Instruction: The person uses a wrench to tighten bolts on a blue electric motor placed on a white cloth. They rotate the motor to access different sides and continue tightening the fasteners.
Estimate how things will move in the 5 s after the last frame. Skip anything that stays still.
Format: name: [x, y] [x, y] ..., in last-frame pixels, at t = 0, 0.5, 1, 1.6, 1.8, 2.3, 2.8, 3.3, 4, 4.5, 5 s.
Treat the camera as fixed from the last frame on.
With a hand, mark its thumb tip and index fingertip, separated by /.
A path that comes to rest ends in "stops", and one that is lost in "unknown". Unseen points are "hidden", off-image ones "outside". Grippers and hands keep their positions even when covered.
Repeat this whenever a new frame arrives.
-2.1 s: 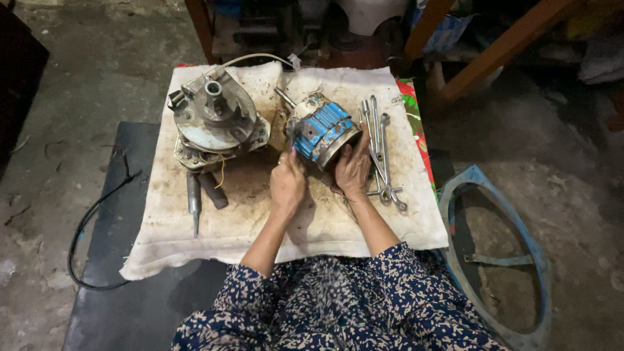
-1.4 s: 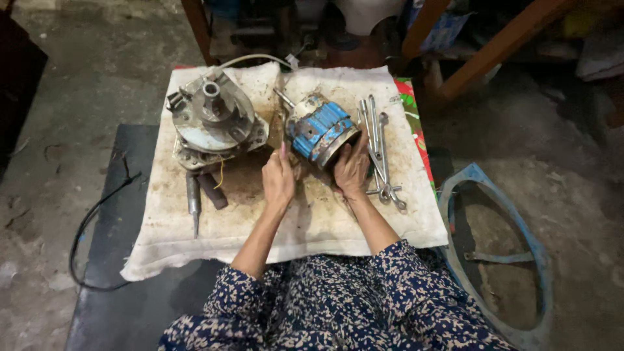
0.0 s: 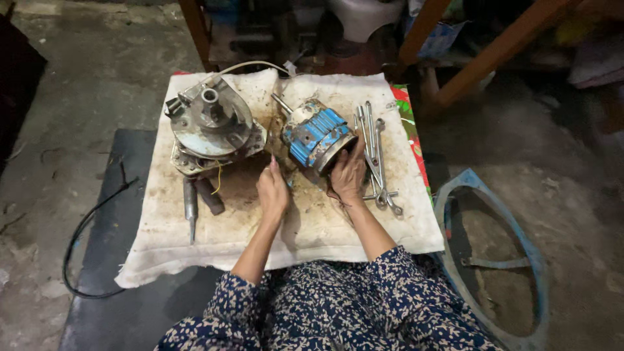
open-end wrench: [272, 158] [281, 153] [281, 154] [278, 162] [277, 164] [280, 165] [281, 164] [282, 165] [279, 165] [280, 162] [283, 161]
left hand: [277, 159]/[281, 176] [279, 157]/[285, 177] [283, 161]/[289, 170] [280, 167]/[280, 175] [282, 167]/[281, 174] [282, 168]/[280, 170] [284, 168]/[278, 173] [287, 169]/[278, 161] [280, 171]/[280, 174] [285, 173]/[282, 163] [286, 174]/[278, 162]
right hand: [345, 148]/[363, 129] [346, 148]/[364, 130] [345, 149]/[363, 130] [347, 149]/[365, 133] [345, 149]/[364, 132] [342, 151]/[362, 132] [321, 173]/[357, 134] [311, 175]/[354, 132] [315, 170]/[360, 134] stops

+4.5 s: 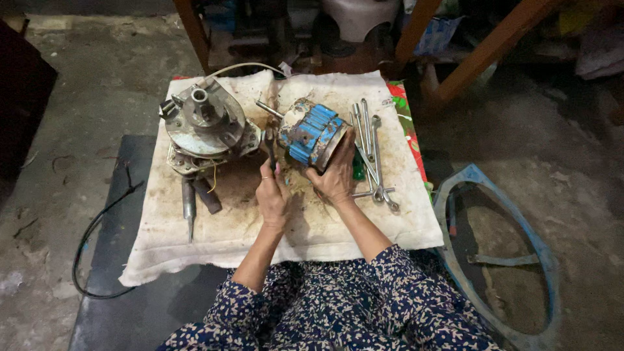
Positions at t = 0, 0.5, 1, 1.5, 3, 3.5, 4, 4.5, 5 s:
blue electric motor: [313, 136] [315, 134] [316, 133] [316, 132] [317, 127] [317, 130] [317, 124] stops
open-end wrench: [272, 159] [276, 156] [277, 156] [272, 155] [279, 192] stops
left hand: [280, 170]/[276, 161] [281, 172]/[274, 161] [281, 172]/[277, 166] [279, 165]/[274, 159] [343, 147]/[279, 108] [346, 142]/[275, 119] [333, 158]/[284, 132] [306, 163]/[286, 136] [302, 163]/[285, 139]
right hand: [309, 167]/[352, 130] [309, 166]/[353, 130] [309, 166]/[353, 130] [311, 167]/[354, 131] [314, 167]/[353, 128] [326, 156]/[342, 127] [337, 105]/[336, 99] [372, 105]/[364, 105] [372, 162]/[381, 157]

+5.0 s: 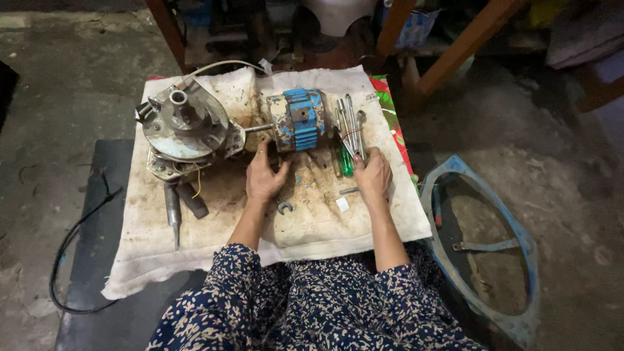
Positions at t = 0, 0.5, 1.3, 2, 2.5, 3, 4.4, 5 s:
chrome ring wrench: [365, 151] [356, 156] [253, 151] [251, 155] [266, 153] [271, 146] [257, 155] [239, 172]
left hand: [288, 161]/[270, 138] [288, 163]/[273, 145] [278, 157]/[270, 150] [279, 163]/[272, 152] [291, 168]/[271, 144] [288, 165]/[271, 149] [285, 164]/[272, 148] [284, 166]/[269, 137]
right hand: [359, 157]/[367, 152] [372, 143]/[372, 144] [274, 161]/[270, 166] [272, 165]/[269, 172] [283, 162]/[284, 166] [282, 157]/[284, 160] [280, 162]/[285, 168] [266, 184]/[270, 171]

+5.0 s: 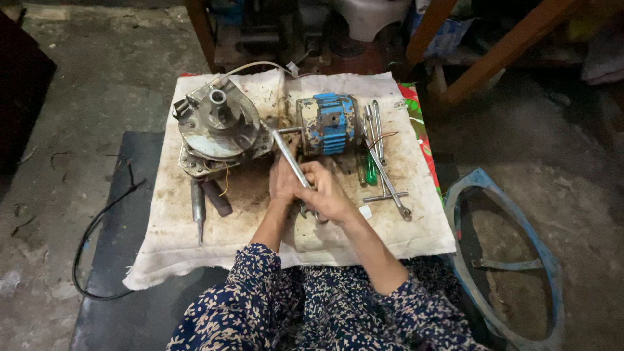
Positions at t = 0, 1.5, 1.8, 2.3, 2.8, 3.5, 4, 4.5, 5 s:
chrome ring wrench: [296, 171] [287, 59] [307, 79] [332, 70] [422, 145] [384, 140] stops
right hand: [292, 184]/[296, 171] [307, 55]/[289, 53] [311, 64]/[312, 65] [347, 65]/[339, 59] [417, 136]/[419, 138] [385, 152]/[394, 148] stops

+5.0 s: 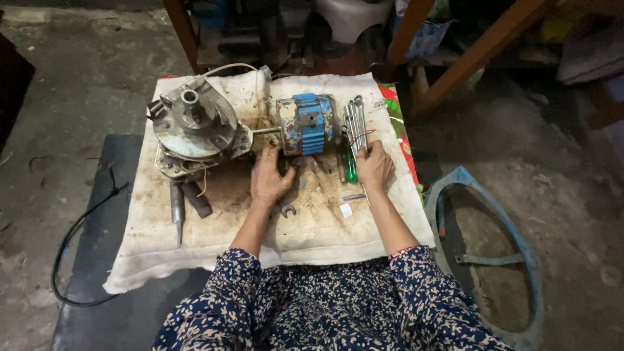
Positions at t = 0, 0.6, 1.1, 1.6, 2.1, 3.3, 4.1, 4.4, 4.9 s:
chrome ring wrench: [364, 137] [363, 137] [364, 137] [363, 137] [364, 137] [369, 177] stops
long chrome ring wrench: [352, 149] [352, 149] [352, 149] [352, 149] [352, 149] [340, 170] [335, 168] [324, 172] [325, 178]
right hand: [363, 147]/[370, 148] [362, 147]/[369, 149] [363, 147]/[369, 149] [363, 147]/[369, 149] [363, 147]/[369, 149] [353, 184]/[356, 182] [351, 180]/[354, 179] [348, 183]/[345, 177] [344, 182]/[346, 171]

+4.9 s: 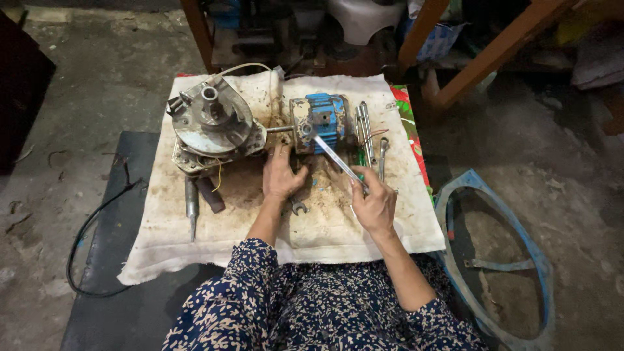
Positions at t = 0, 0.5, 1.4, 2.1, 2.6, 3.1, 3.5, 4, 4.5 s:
right hand: [356, 178]/[358, 167] [359, 176]/[355, 164] [357, 178]/[354, 179] [353, 174]/[349, 168] [353, 171]/[351, 174] [356, 173]/[355, 175] [351, 175]/[349, 177] stops

